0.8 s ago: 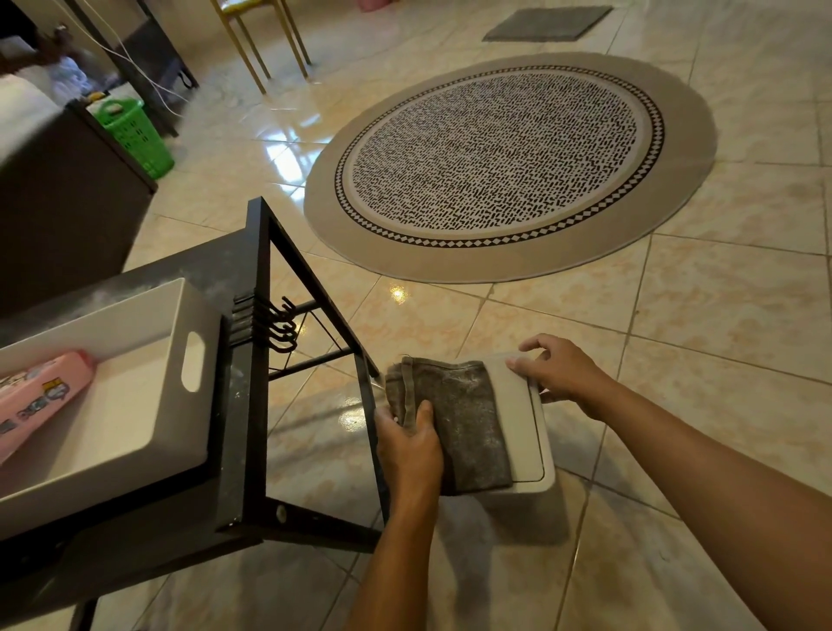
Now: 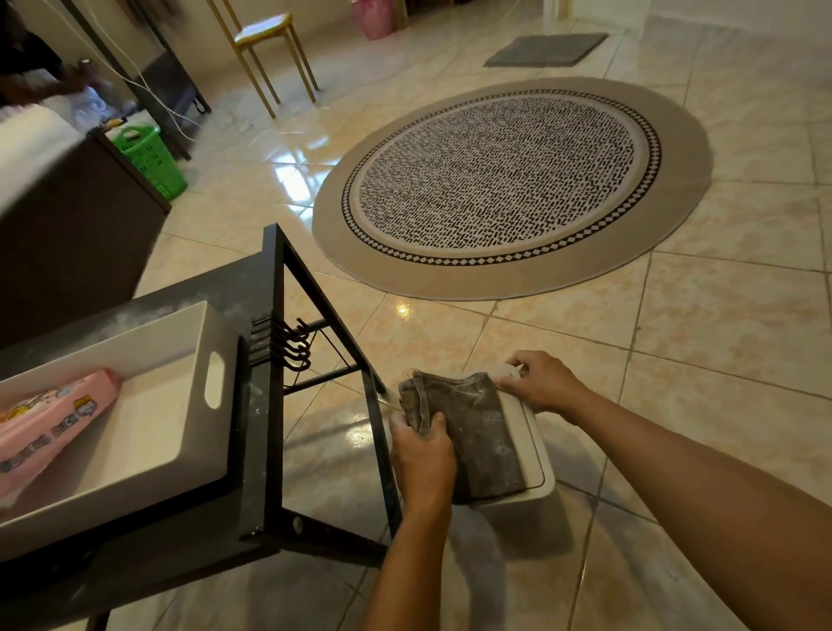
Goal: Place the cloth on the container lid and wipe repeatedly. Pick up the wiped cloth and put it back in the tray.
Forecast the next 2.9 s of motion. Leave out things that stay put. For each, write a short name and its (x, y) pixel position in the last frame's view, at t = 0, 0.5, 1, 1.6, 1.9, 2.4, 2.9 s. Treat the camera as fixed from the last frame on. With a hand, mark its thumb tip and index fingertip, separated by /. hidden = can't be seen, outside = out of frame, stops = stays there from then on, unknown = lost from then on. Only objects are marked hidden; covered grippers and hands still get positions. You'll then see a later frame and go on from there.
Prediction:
folded gray-brown cloth: (465, 435) (452, 425) (439, 428) (433, 422) (453, 375) (206, 302) (80, 397)
left hand: (439, 410)/(422, 403) (429, 398)/(411, 391) (413, 402)/(393, 402) (414, 391)/(402, 389) (425, 343)/(410, 337) (130, 290)/(121, 270) (16, 410)/outside
right hand: (491, 375)/(504, 370) (500, 387)/(516, 380) (472, 379)/(501, 372) (499, 331)/(516, 344) (482, 303)/(476, 320) (245, 249)/(224, 208) (120, 379)/(106, 319)

